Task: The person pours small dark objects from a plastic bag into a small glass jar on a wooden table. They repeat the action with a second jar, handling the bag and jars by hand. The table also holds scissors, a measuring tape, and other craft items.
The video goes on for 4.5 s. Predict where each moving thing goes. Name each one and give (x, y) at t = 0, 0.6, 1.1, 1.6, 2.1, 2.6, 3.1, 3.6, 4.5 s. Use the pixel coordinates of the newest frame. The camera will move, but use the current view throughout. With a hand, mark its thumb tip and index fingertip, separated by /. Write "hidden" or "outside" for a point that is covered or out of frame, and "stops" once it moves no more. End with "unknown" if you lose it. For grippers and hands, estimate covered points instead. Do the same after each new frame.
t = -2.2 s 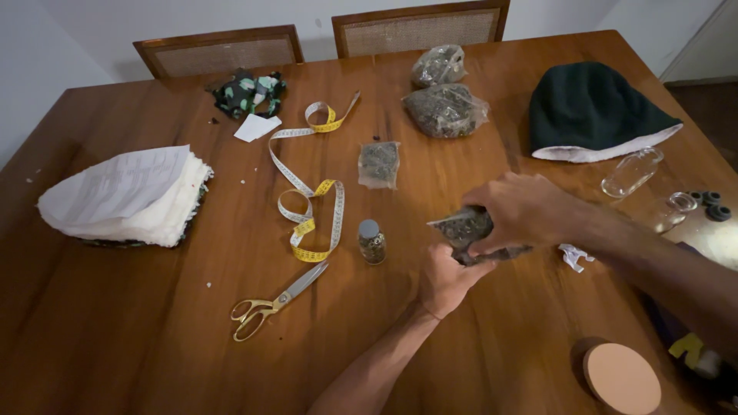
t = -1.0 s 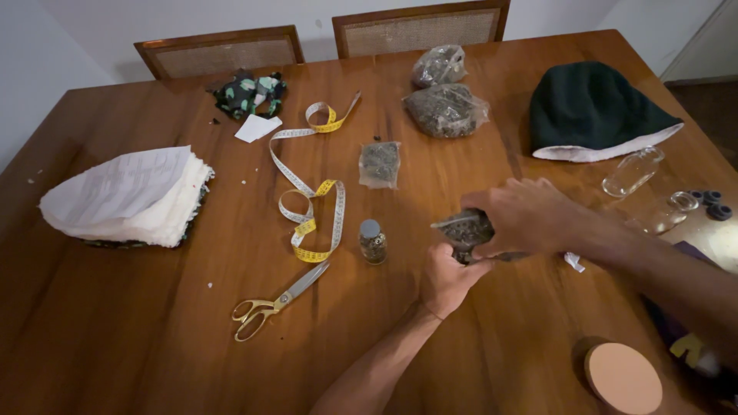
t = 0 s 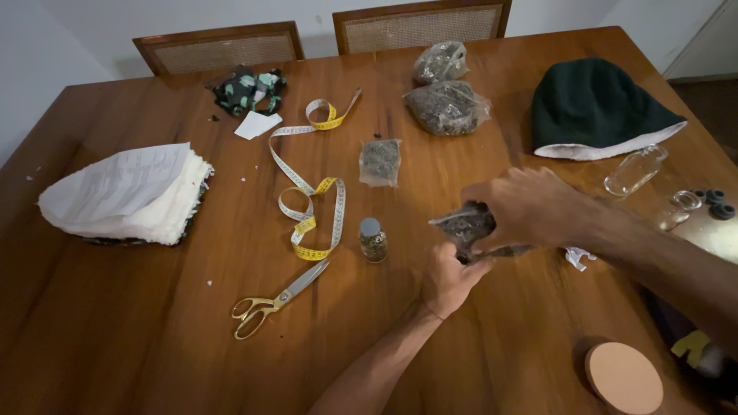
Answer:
right hand: (480, 255)/(475, 216) (468, 253)/(483, 220) (468, 250)/(488, 226) (479, 266)/(475, 235) (479, 262)/(477, 232) stops

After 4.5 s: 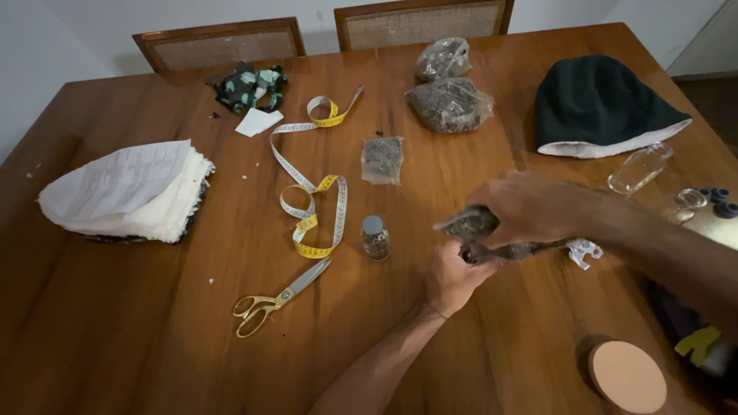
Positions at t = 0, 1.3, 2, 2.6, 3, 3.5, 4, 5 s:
right hand: (477, 252)/(484, 228) (493, 261)/(479, 224) (487, 261)/(480, 223) (487, 259)/(479, 224) (489, 258)/(472, 223) (487, 256)/(474, 224) (492, 262)/(468, 227) (479, 263)/(470, 226)

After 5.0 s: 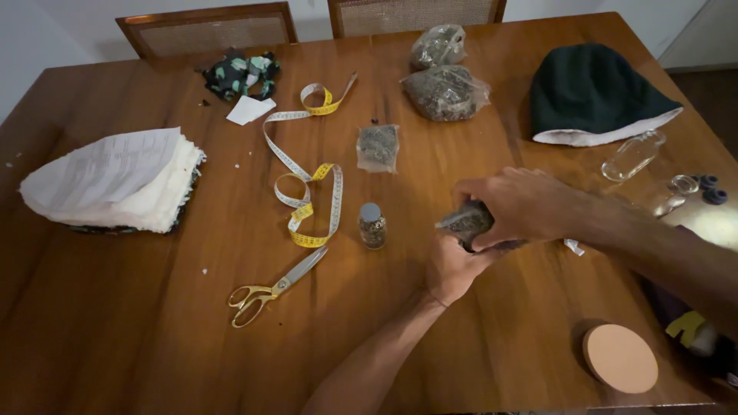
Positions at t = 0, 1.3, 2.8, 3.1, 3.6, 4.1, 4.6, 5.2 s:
clear plastic bag of small dark pieces: (470, 221) (475, 224) (489, 210) (495, 209) (533, 211) (573, 213) (573, 216) (548, 216)
left hand: (508, 245)/(496, 224) (505, 240)/(492, 227) (511, 239)/(503, 221) (511, 239)/(502, 213) (507, 246)/(490, 229) (515, 387)/(518, 370) outside (478, 249)/(477, 241)
right hand: (475, 250)/(466, 213) (487, 249)/(474, 205) (492, 242)/(482, 194) (492, 238)/(483, 188) (522, 240)/(519, 198) (570, 234)/(575, 195) (569, 237)/(571, 192) (538, 242)/(534, 192)

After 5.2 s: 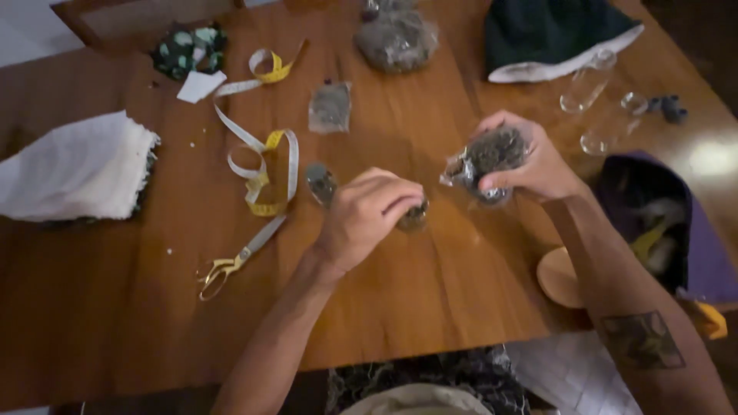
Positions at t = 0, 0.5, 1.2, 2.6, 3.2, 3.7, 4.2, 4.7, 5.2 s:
clear plastic bag of small dark pieces: (490, 159) (477, 153) (426, 170) (411, 175) (418, 172) (416, 171) (428, 172) (432, 169) (447, 163)
small open glass jar: (413, 213) (413, 213) (403, 202) (401, 207) (405, 205) (405, 206) (402, 206) stops
left hand: (414, 197)/(412, 189) (395, 176)/(394, 147) (426, 206)/(407, 187) (429, 212)/(417, 193) (430, 211)/(410, 198) (432, 212)/(412, 202) (432, 213)/(410, 197) (427, 212)/(409, 184) (422, 205)/(411, 181)
right hand: (481, 186)/(478, 136) (471, 183)/(464, 135) (417, 203)/(409, 179) (409, 199)/(414, 183) (409, 201)/(417, 183) (412, 200)/(408, 179) (435, 193)/(420, 175) (427, 201)/(422, 172) (432, 186)/(427, 168)

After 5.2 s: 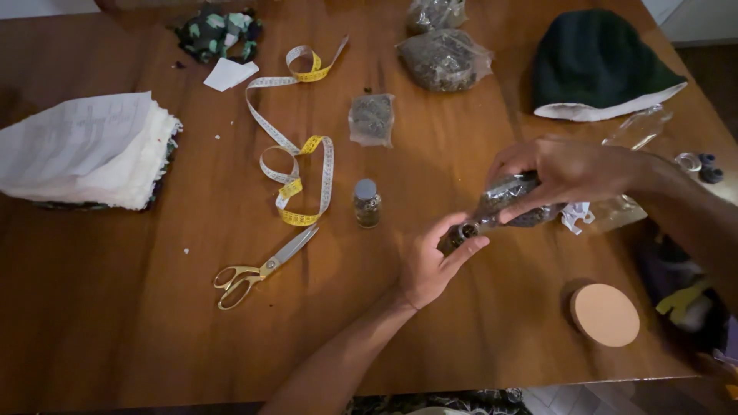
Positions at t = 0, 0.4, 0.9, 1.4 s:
clear plastic bag of small dark pieces: (515, 199) (517, 195) (514, 195) (498, 201)
left hand: (484, 240)/(469, 213) (474, 231)/(469, 215) (468, 222)/(463, 209) (459, 221)/(455, 214)
right hand: (500, 222)/(489, 201) (500, 214)/(487, 190) (492, 216)/(480, 195) (484, 229)/(475, 208)

